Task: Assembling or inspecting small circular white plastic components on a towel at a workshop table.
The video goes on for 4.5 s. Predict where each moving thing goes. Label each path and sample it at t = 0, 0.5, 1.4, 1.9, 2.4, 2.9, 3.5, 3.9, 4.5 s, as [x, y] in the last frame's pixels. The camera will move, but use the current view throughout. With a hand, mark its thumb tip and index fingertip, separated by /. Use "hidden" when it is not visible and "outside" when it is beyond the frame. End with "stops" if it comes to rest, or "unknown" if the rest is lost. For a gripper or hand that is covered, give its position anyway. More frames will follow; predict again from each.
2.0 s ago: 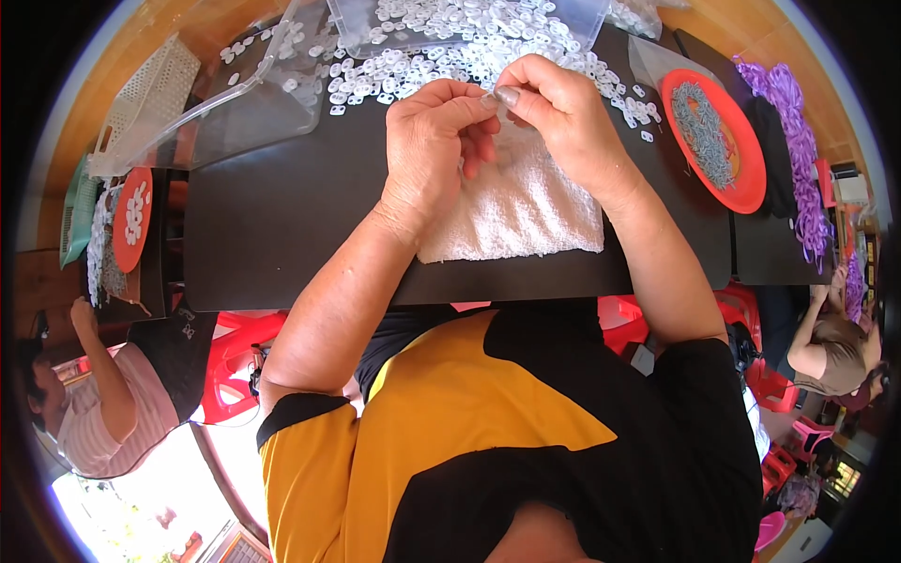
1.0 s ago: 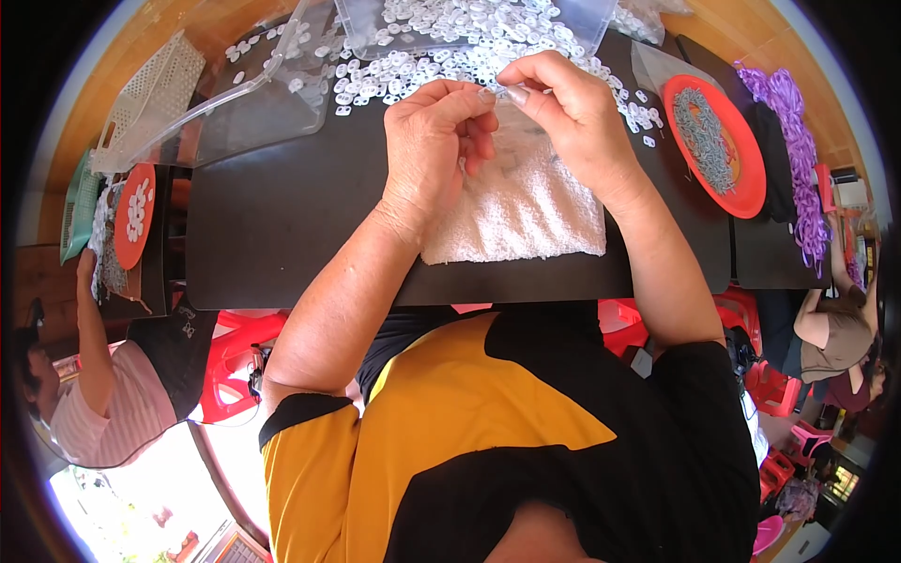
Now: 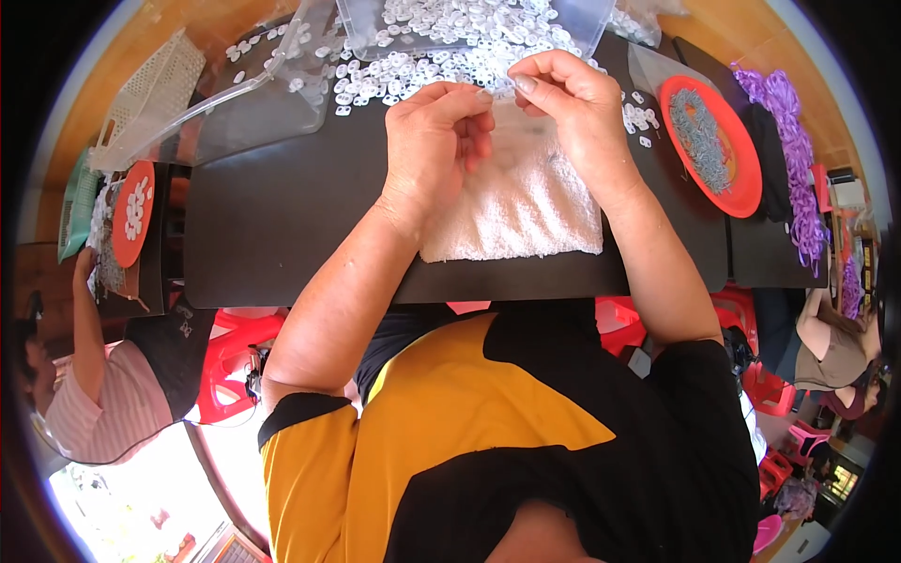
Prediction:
small bunch of white plastic components: [512, 82] [494, 93] [509, 77] [498, 84] [510, 93] [511, 110] [516, 118] [513, 129] [503, 124]
left hand: [484, 94]/[486, 103] [487, 96]/[492, 104] [482, 87]/[482, 97] [487, 90]/[488, 97] [522, 112]/[507, 83] [522, 130]/[505, 96] [532, 144]/[512, 103] [532, 154]/[513, 113] [527, 146]/[505, 110]
right hand: [518, 82]/[512, 79] [516, 95]/[506, 85] [521, 82]/[509, 64] [507, 90]/[497, 76] [528, 87]/[512, 63] [524, 95]/[521, 114] [527, 98]/[519, 123] [520, 115]/[522, 139] [512, 115]/[516, 138]

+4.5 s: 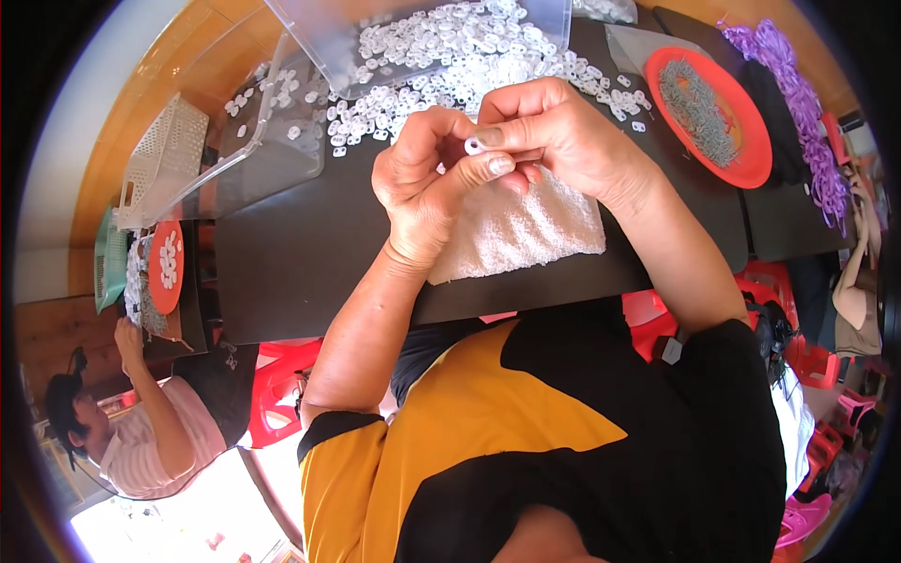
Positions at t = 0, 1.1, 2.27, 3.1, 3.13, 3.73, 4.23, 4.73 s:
beige towel: [512, 211] [512, 211] [512, 211] [512, 211] [512, 211] [512, 211] [506, 214] [466, 242]
small bunch of white plastic components: [474, 145] [242, 63] hidden hidden hidden hidden hidden hidden
pile of loose white plastic pieces: [439, 90] [439, 90] [439, 90] [479, 79] [480, 73] [484, 94] stops
left hand: [503, 160]/[475, 130] [423, 106]/[402, 98] [416, 115]/[369, 109] [454, 112]/[414, 111] [457, 108]/[419, 106] [443, 100]/[426, 57] [462, 232]/[478, 206] [421, 272]/[438, 242]
right hand: [479, 135]/[490, 156] [235, 68]/[251, 58] [607, 56]/[605, 54] [545, 105]/[528, 61] [532, 99]/[517, 58] [561, 51]/[559, 43] [590, 163]/[590, 143] [659, 152]/[657, 144]

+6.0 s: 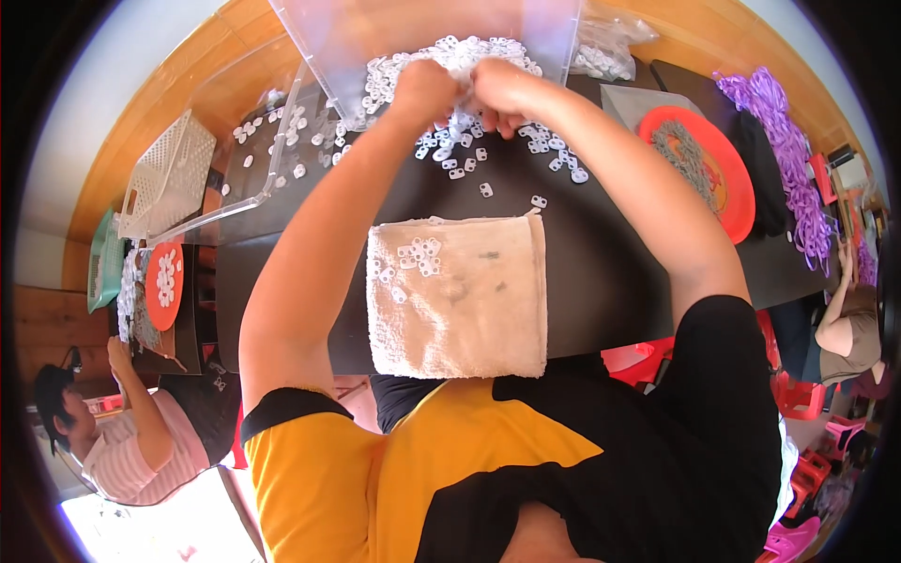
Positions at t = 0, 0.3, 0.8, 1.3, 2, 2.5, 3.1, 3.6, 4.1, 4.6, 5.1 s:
clear bluish plastic bin of white pieces: [434, 39] [434, 39] [436, 56] [437, 71] [500, 20] [538, 7] [546, 10] [530, 29] [535, 33] [524, 32] [504, 40]
pile of loose white plastic pieces: [462, 120] [479, 140] [479, 140] [479, 140] [479, 140] [479, 140] [479, 140] [469, 142] [502, 133] [529, 147] [526, 155]
left hand: [464, 91]/[455, 91] [429, 110]/[409, 85] [399, 196]/[378, 167] [397, 171]/[376, 141] [423, 86]/[414, 68] [399, 87]/[377, 86] [400, 66]/[394, 64] [452, 90]/[448, 75] [535, 106]/[535, 77] [584, 131]/[571, 105] [551, 139]/[546, 113]
right hand: [475, 102]/[471, 103] [496, 77]/[502, 65] [532, 54]/[547, 31] [561, 4]/outside [630, 4]/outside [673, 6]/[670, 3] [680, 14]/[677, 10] [667, 14]/[664, 9] [667, 14]/[667, 12] [657, 10]/[651, 7] [622, 10]/[623, 11]

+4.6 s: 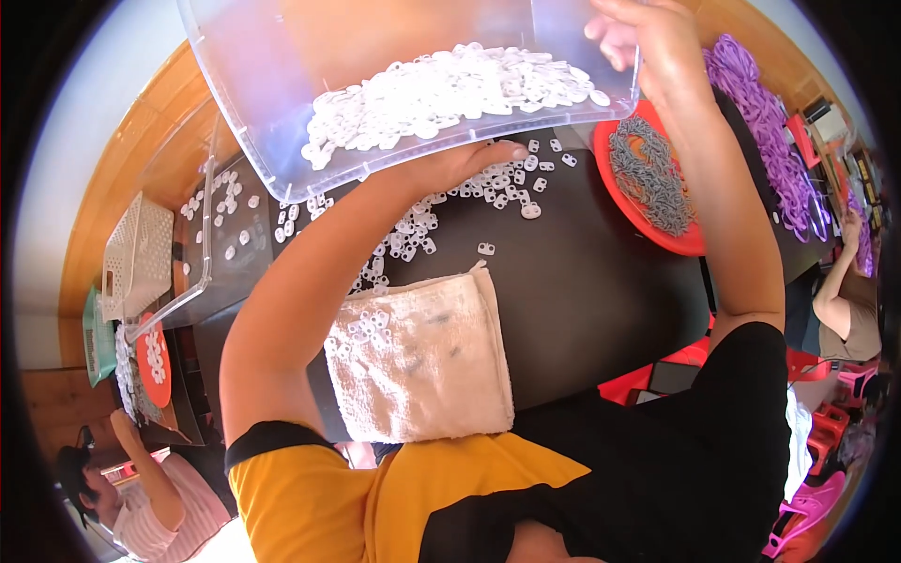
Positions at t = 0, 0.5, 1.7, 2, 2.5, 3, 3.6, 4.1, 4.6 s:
clear bluish plastic bin of white pieces: [422, 68] [400, 83] [376, 89] [372, 89] [369, 90] [371, 80] [370, 95] [386, 77] [390, 81]
pile of loose white plastic pieces: [465, 191] [461, 205] [452, 200] [454, 211] [477, 214] [488, 202] [443, 218] [453, 229] [413, 236]
left hand: [528, 155]/[513, 121] [492, 171]/[485, 138] [442, 205]/[410, 162] [461, 188]/[429, 148] [489, 249]/[475, 174] [509, 229]/[491, 153] [526, 235]/[510, 169] [446, 225]/[426, 175] [348, 214]/[317, 184]
right hand: outside [551, 1]/[552, 1] [507, 24]/[515, 20] [501, 28]/[508, 24] [495, 35]/[503, 30] [498, 23]/[507, 18] [493, 38]/[499, 35] [505, 35]/[514, 35] [514, 32]/[520, 31]

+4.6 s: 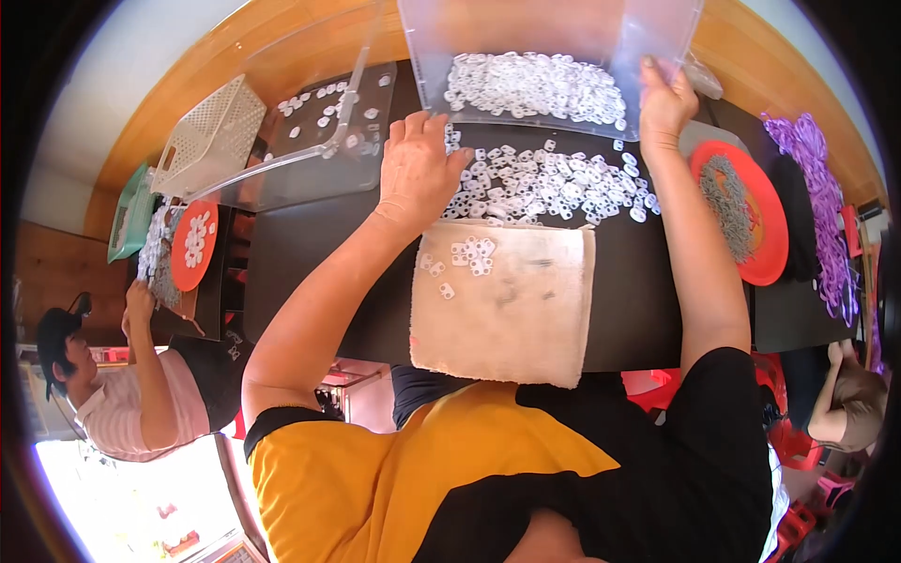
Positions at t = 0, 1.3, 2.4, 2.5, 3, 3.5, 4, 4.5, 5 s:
clear bluish plastic bin of white pieces: [542, 56] [552, 55] [531, 66] [532, 67] [528, 70] [521, 74] stops
left hand: [469, 152]/[448, 117] [461, 147]/[452, 123] [418, 169]/[413, 122] [420, 167]/[414, 122] [439, 179]/[416, 136] [455, 172]/[453, 133] [433, 182]/[398, 138] [438, 162]/[390, 129] [431, 165]/[408, 133]
right hand: [645, 57]/[649, 58] [650, 61]/[654, 62] [629, 68]/[640, 66] [628, 69]/[639, 68] [625, 73]/[636, 63] [619, 76]/[631, 64] [667, 143]/[660, 136] [663, 169]/[644, 147] [661, 178]/[650, 165]

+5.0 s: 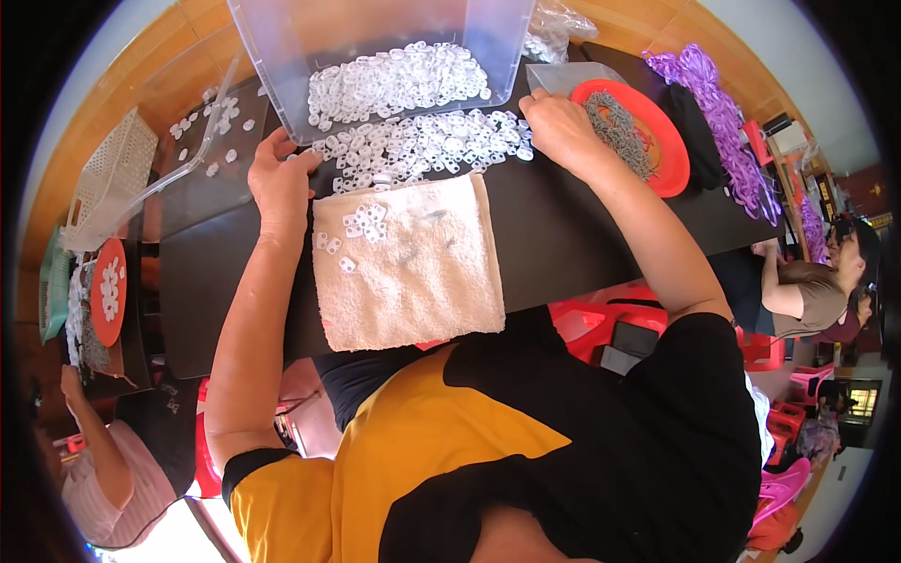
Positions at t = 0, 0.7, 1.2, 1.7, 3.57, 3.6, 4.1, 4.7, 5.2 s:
clear bluish plastic bin of white pieces: [389, 52] [389, 52] [390, 58] [400, 49] [407, 52] [405, 50] [401, 37] [391, 47] [383, 59]
pile of loose white plastic pieces: [422, 145] [422, 145] [418, 147] [399, 150] [356, 167] [353, 163] [386, 137] stops
left hand: [314, 155]/[289, 131] [314, 138]/[283, 121] [306, 125]/[290, 106] [318, 124]/[306, 109] [319, 125]/[309, 113] [319, 124]/[310, 113] [317, 124]/[310, 108] [312, 129]/[287, 110] [331, 190]/[273, 166]
right hand: [544, 122]/[531, 112] [550, 165]/[540, 116] [516, 164]/[513, 120] [436, 66]/[437, 46] [359, 185]/[327, 177] [358, 176]/[326, 170] [426, 42]/[426, 15] [490, 52]/[491, 39] [486, 55]/[495, 43]

